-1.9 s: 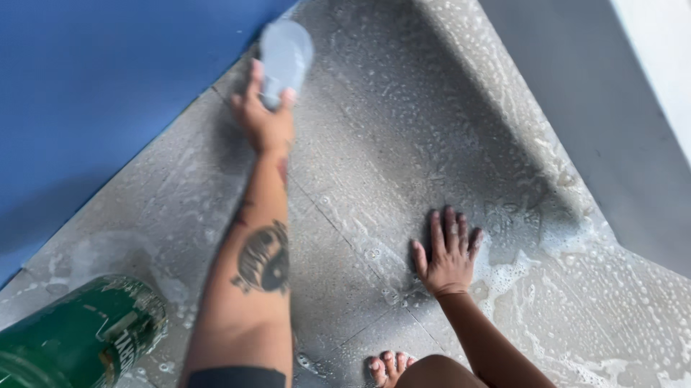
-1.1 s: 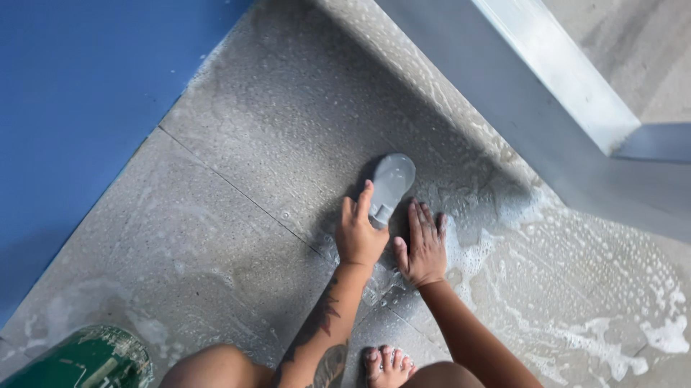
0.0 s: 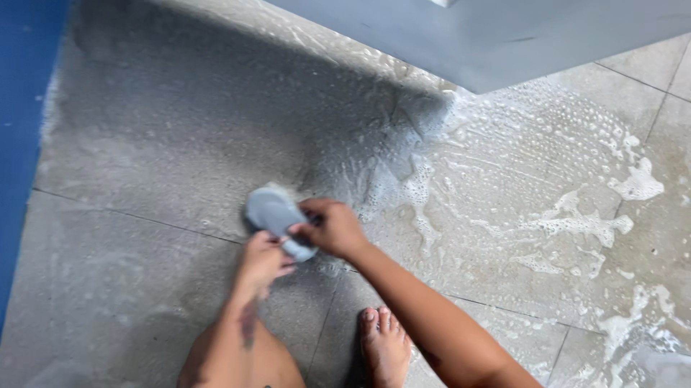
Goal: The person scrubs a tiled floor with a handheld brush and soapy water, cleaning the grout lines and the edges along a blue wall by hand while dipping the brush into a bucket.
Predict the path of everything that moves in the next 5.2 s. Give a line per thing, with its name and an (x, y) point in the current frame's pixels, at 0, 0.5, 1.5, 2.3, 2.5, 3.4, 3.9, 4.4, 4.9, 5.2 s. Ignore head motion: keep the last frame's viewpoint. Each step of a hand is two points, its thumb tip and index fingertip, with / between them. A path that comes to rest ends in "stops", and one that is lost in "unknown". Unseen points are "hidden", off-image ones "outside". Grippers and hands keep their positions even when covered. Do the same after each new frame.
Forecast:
grey scrub brush: (279, 221) (483, 180) (249, 200) (264, 146) (191, 269) (448, 185) (216, 337) (307, 157) (226, 243) outside
left hand: (292, 244)/(287, 243) (481, 183)/(469, 191) (254, 214)/(251, 225) (265, 159)/(270, 166) (197, 281)/(203, 281) (439, 202)/(433, 206) (232, 350)/(238, 344) (318, 180)/(314, 186) (242, 260)/(244, 256) outside
right hand: (291, 236)/(296, 212) (491, 207)/(490, 191) (270, 213)/(279, 200) (288, 157)/(292, 148) (210, 269)/(215, 257) (461, 206)/(464, 198) (229, 338)/(235, 324) (340, 166)/(328, 161) (254, 237)/(245, 232) outside/(179, 379)

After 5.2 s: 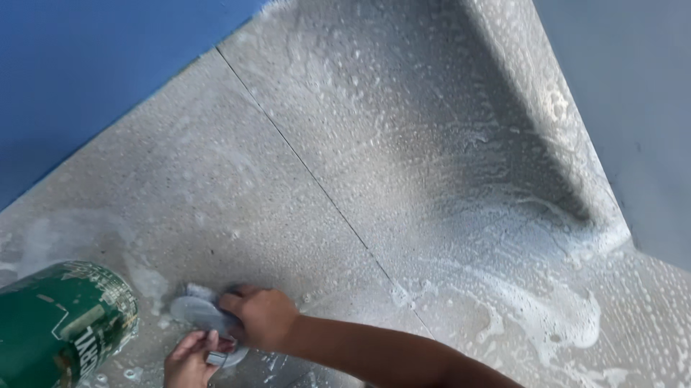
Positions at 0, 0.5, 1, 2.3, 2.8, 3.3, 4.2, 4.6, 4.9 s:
grey scrub brush: (208, 321) (449, 118) (218, 210) (217, 192) stops
left hand: (218, 333)/(215, 335) (446, 146)/(442, 145) (235, 229)/(239, 230) (208, 225)/(191, 209) (207, 219)/(187, 204) (209, 225)/(189, 211) (215, 229)/(196, 212) (227, 229)/(201, 208) (232, 203)/(212, 196)
right hand: (232, 331)/(224, 307) (468, 146)/(469, 117) (245, 220)/(242, 200) (361, 127)/(369, 123) (551, 150)/(576, 149) (503, 212)/(517, 218) (391, 198)/(350, 132) (398, 188)/(333, 142) (253, 184)/(250, 148)

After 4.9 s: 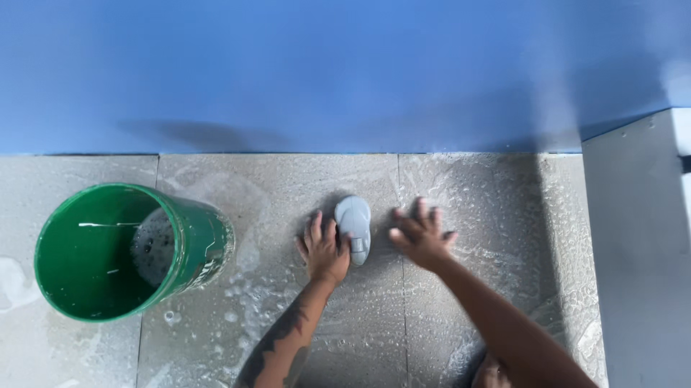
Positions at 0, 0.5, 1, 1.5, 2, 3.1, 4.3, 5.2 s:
grey scrub brush: (353, 227) (348, 212) (502, 226) (360, 186) (351, 186) (316, 164) (385, 164) (256, 166)
left hand: (354, 241)/(337, 229) (345, 227)/(332, 217) (493, 238)/(476, 222) (370, 204)/(340, 185) (364, 209)/(325, 181) (306, 175)/(287, 163) (369, 167)/(356, 163) (247, 169)/(240, 166)
right hand: (387, 240)/(392, 219) (356, 232)/(364, 215) (496, 245)/(519, 229) (374, 206)/(373, 186) (351, 216)/(363, 186) (329, 190)/(330, 168) (402, 192)/(398, 175) (277, 190)/(267, 159)

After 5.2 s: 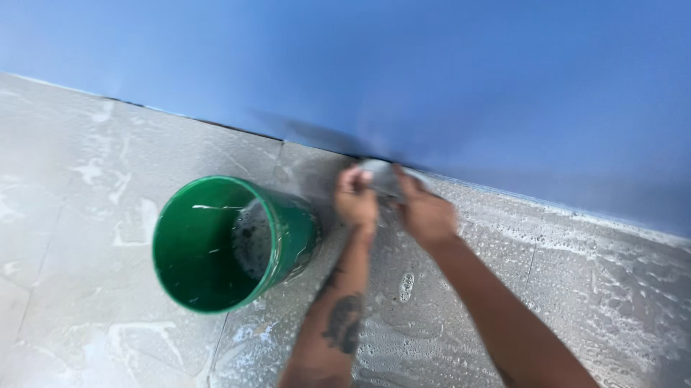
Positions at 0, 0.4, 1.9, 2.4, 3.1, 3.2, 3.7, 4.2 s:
grey scrub brush: (384, 179) (618, 264) (554, 232) (407, 232) (397, 237) (391, 239) (350, 213) (341, 221)
green plastic bucket: (230, 244) (230, 244) (86, 224) (107, 231) stops
left hand: (370, 176)/(363, 171) (532, 321)/(539, 301) (141, 229)/(132, 227) (73, 218)/(128, 247) (49, 184)/(83, 204) (22, 174)/(71, 199) (300, 147)/(288, 166) (283, 269)/(266, 258)
right hand: (399, 211)/(398, 174) (645, 284)/(645, 246) (549, 256)/(583, 231) (408, 254)/(425, 229) (393, 259)/(416, 234) (386, 259)/(407, 234) (348, 234)/(370, 214) (341, 248)/(363, 223)

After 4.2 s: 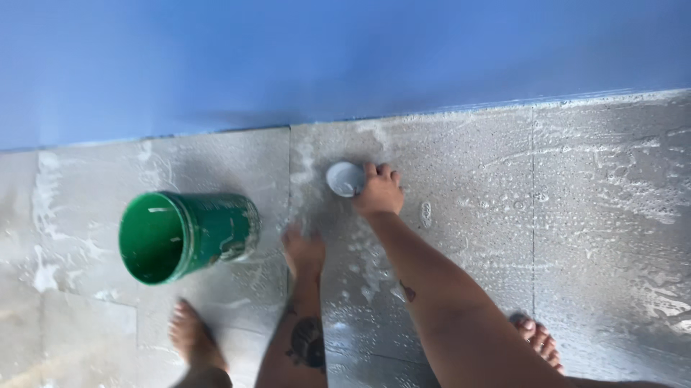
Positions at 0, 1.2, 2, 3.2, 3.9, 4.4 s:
grey scrub brush: (350, 180) (363, 151) (327, 190) (359, 205) (446, 129) (338, 129)
green plastic bucket: (184, 234) (184, 234) (172, 233) (181, 264) stops
left hand: (315, 233)/(299, 229) (345, 271)/(321, 256) (273, 239)/(280, 204) (349, 213)/(338, 199) (431, 132)/(416, 119) (335, 135)/(315, 125)
right hand: (356, 202)/(369, 177) (377, 146)/(380, 147) (346, 215)/(345, 187) (386, 219)/(374, 195) (477, 150)/(472, 128) (369, 135)/(364, 140)

